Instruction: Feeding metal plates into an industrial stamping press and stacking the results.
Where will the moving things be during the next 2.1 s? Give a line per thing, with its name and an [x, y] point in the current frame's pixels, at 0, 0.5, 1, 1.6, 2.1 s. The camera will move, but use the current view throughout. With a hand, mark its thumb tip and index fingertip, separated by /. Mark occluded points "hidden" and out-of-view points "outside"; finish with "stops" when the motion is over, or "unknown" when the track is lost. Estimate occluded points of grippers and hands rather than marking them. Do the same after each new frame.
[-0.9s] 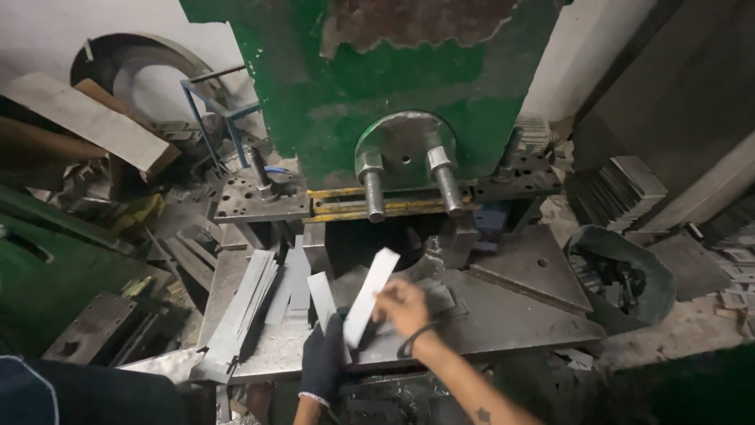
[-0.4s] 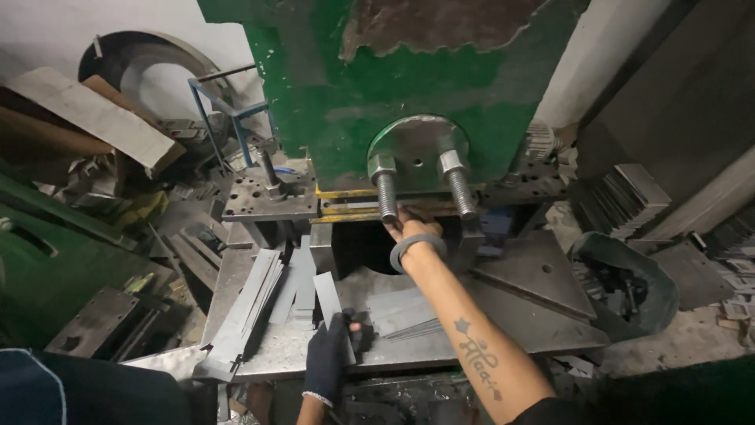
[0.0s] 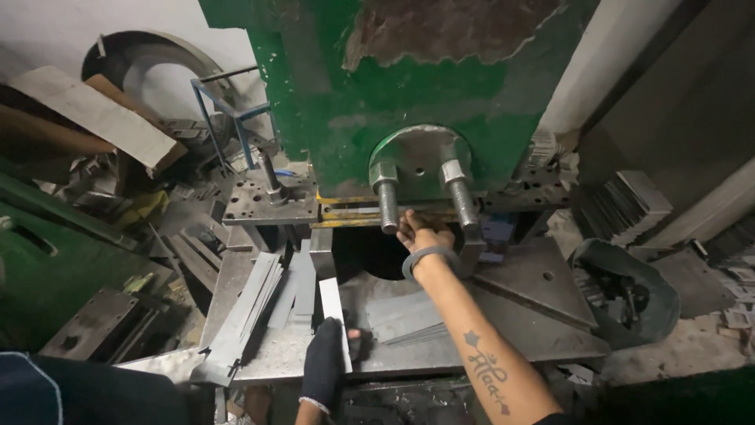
flat grey metal strip: [335, 319] [339, 318] [337, 319] [351, 327] [391, 235]
left hand: [330, 324]/[347, 325] [343, 324]/[354, 325] [340, 324]/[352, 322] [349, 334]/[345, 311] [345, 329]/[345, 315]
right hand: [412, 214]/[417, 216] [409, 209]/[413, 214] [415, 212]/[414, 210] [400, 320]/[401, 324] [401, 241]/[404, 239]

